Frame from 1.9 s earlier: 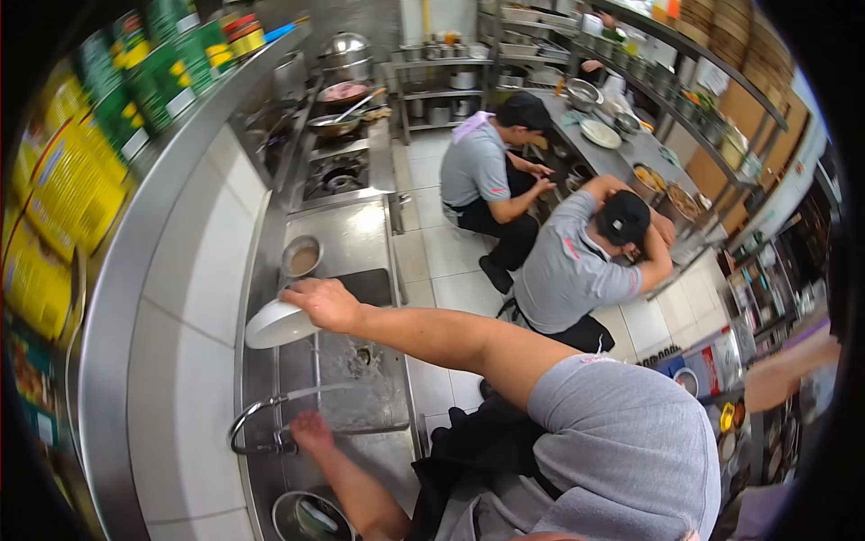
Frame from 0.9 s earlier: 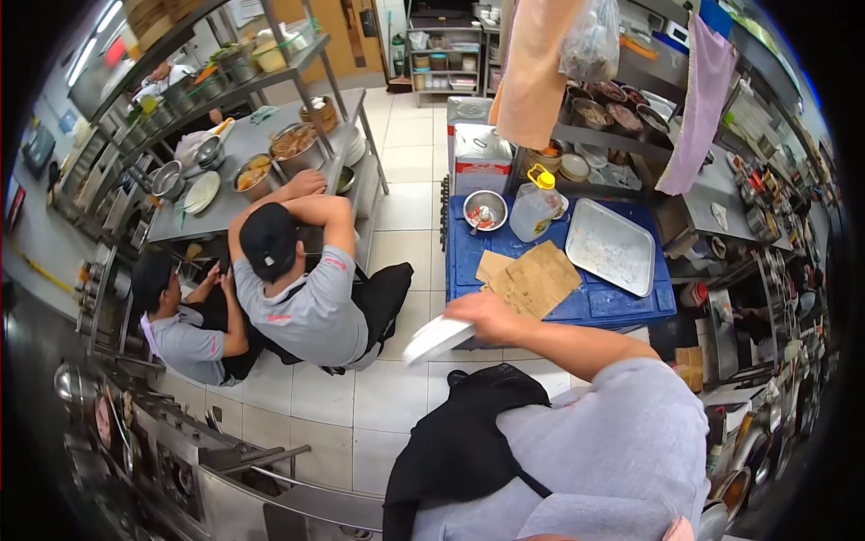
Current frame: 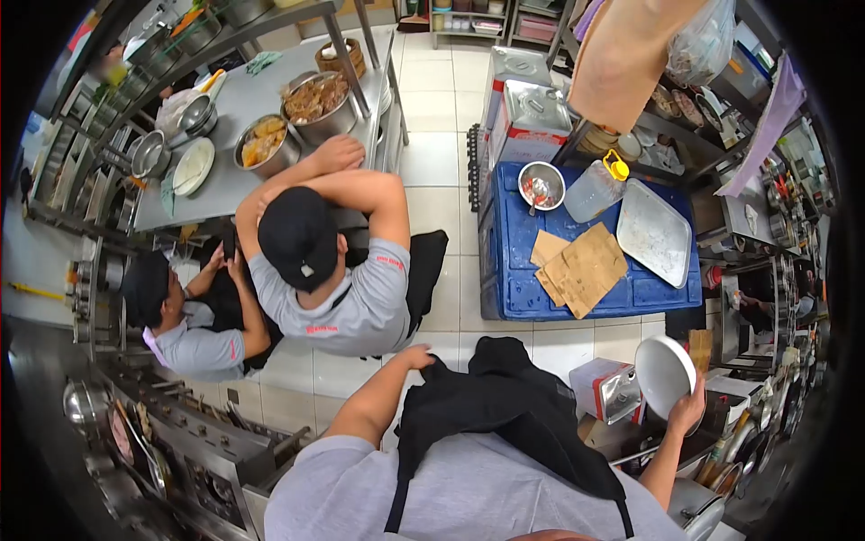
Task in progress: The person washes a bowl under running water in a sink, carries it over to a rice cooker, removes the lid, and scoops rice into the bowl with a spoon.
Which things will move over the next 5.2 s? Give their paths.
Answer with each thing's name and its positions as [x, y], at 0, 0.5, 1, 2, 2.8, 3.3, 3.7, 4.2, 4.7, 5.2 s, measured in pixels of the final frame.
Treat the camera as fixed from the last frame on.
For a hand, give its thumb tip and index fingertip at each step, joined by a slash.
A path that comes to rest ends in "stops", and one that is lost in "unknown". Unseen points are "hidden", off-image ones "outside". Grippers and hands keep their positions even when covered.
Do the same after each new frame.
white bowl: [665, 376] [669, 344] [689, 98] outside outside outside [626, 8] [665, 47] [694, 49] [699, 47]
left hand: [433, 362]/[429, 346] [460, 264]/[461, 256] [463, 179]/[463, 176] [455, 34]/[456, 36] [468, 1]/[471, 4] [479, 3]/[479, 6] [555, 14]/[553, 18] [612, 33]/[615, 38] [643, 48]/[641, 52] [659, 32]/[660, 32]
right hand: [691, 395]/[698, 370] [690, 376]/[699, 356] [728, 144]/[740, 130] outside outside outside [633, 12]/[636, 9] [672, 51]/[677, 51] [704, 56]/[704, 53] [705, 51]/[708, 55]

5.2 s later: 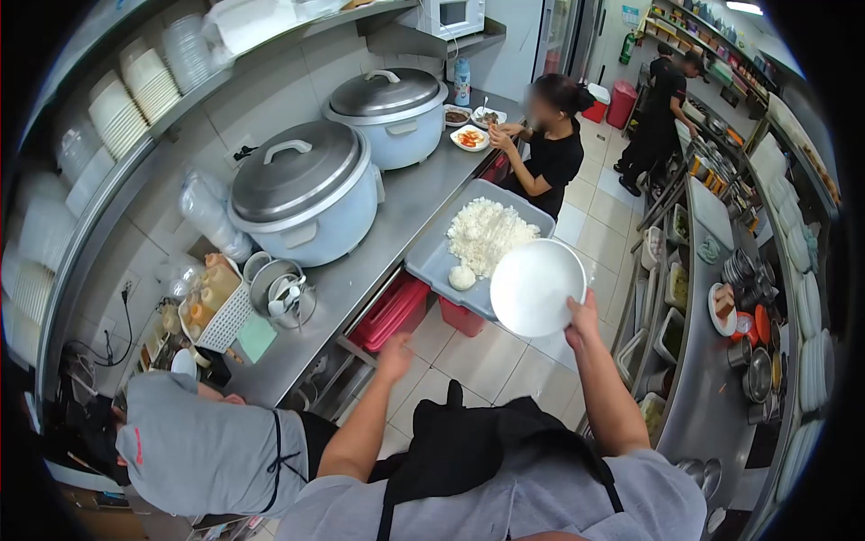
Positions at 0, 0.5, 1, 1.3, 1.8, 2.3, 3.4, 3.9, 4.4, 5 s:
white bowl: [538, 287] [436, 199] [417, 190] stops
steel rice cooker lid with white handle: [384, 92] [384, 92] [384, 92] [376, 95] [372, 88] [309, 136] [308, 154] stops
white plastic rice spoon: hidden hidden hidden hidden hidden hidden [277, 269] [289, 241] [440, 169] [395, 57]
left hand: [412, 351]/[409, 337] [392, 265]/[386, 244] [388, 264]/[378, 244] [388, 262]/[378, 244] [386, 263]/[376, 245] [386, 262]/[376, 242] [386, 258]/[374, 243] [388, 260]/[378, 240] [393, 261]/[381, 241] [398, 250]/[380, 237]
right hand: [568, 297]/[576, 282] [462, 187]/[464, 189] [446, 177]/[449, 170] [372, 72]/[371, 71] [375, 61]/[370, 54] [311, 97]/[301, 89] [309, 273]/[291, 272] [319, 253]/[305, 242] [444, 161]/[441, 158] [422, 52]/[425, 46]

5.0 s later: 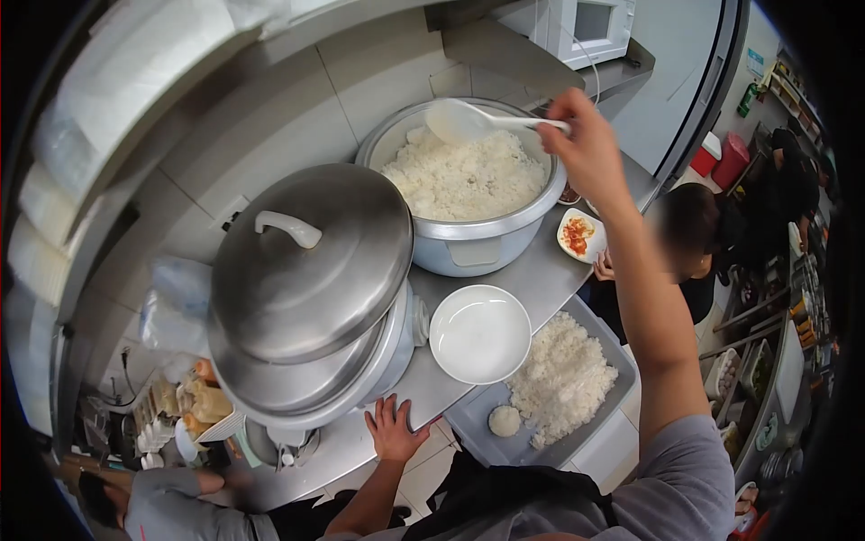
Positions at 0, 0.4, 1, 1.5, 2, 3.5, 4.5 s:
white plastic rice spoon: [480, 122] [447, 170] [422, 176] [404, 180] [411, 158] [414, 178] [479, 212]
right hand: [547, 126]/[557, 110] [465, 157]/[461, 156] [401, 168]/[402, 166] [423, 185]/[426, 184] [412, 141]/[411, 140] [424, 175]/[425, 168] [515, 214]/[515, 204]

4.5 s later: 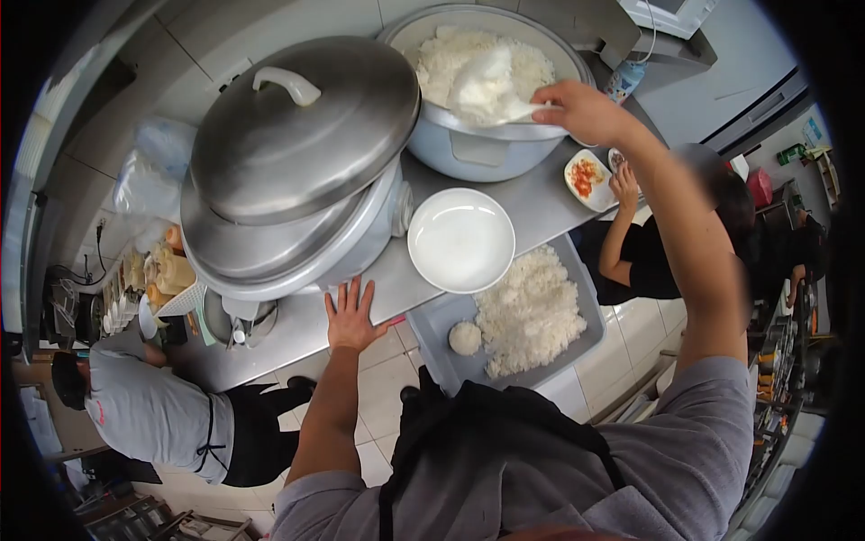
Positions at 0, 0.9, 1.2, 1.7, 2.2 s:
steel rice cooker lid with white handle: [304, 128] [304, 128] [304, 128] [308, 119] [341, 98]
white plastic rice spoon: [497, 107] [493, 239] [510, 264] [474, 371] [475, 368]
left hand: [388, 325]/[370, 282] [384, 327]/[367, 285] [385, 329]/[367, 290] [263, 106]/[279, 73] [309, 41]/[325, 23]
right hand: [535, 119]/[537, 112] [521, 233]/[525, 235] [533, 294]/[536, 275] [488, 375]/[491, 367] [490, 360]/[490, 352]

